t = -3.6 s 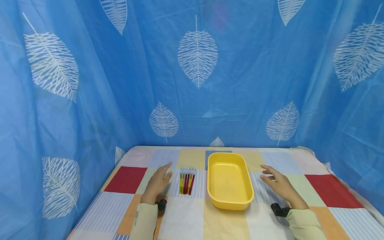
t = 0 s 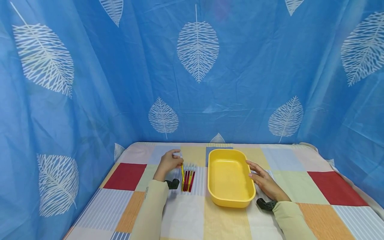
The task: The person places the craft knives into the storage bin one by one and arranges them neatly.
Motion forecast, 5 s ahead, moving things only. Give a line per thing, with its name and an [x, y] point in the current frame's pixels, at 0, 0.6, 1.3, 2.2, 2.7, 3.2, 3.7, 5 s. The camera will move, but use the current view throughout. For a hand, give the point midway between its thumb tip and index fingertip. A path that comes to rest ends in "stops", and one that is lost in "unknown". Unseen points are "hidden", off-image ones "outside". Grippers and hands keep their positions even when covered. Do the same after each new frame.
yellow craft knife: [182, 170] [189, 166] [199, 166] [213, 164] [220, 165] [228, 166] [232, 169] [240, 175]
left hand: [183, 156] [190, 153] [200, 152] [214, 150] [222, 152] [229, 153] [233, 157] [241, 166]

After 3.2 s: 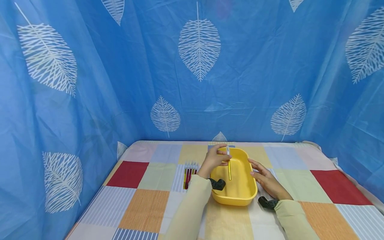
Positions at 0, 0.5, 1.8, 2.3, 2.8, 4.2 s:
yellow craft knife: [229, 165] [233, 167] [241, 174] [243, 177] [245, 178] [245, 180]
left hand: [231, 151] [235, 156] [243, 165] [244, 167] [245, 169] [247, 164]

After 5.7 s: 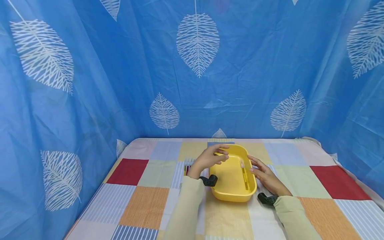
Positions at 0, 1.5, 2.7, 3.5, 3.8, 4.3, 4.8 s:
left hand: [231, 153] [207, 146] [189, 155] [186, 164] stops

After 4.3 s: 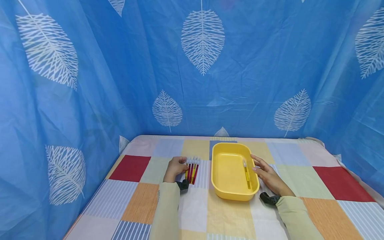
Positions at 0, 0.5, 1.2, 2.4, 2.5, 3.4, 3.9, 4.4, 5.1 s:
yellow craft knife: [187, 172] [186, 171] [185, 168] [194, 158] [196, 157] [205, 157] [212, 157] [219, 156] [230, 157]
left hand: [188, 163] [187, 162] [186, 158] [195, 149] [196, 149] [206, 147] [213, 146] [221, 146] [231, 146]

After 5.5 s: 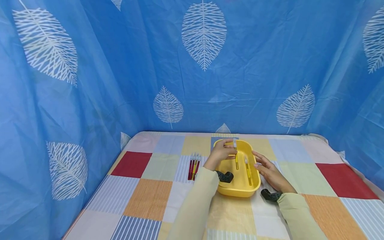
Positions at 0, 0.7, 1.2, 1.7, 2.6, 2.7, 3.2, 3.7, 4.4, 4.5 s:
yellow craft knife: [236, 155] [241, 163] [243, 166] [246, 171] stops
left hand: [238, 146] [243, 155] [244, 160] [245, 163] [246, 163] [246, 163] [247, 158] [247, 151] [238, 144] [236, 142]

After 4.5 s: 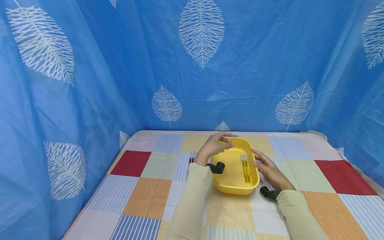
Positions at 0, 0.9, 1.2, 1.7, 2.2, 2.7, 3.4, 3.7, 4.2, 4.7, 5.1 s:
left hand: [235, 140] [222, 137] [214, 135] [206, 135] [195, 137] [192, 142] [190, 152] [190, 157] stops

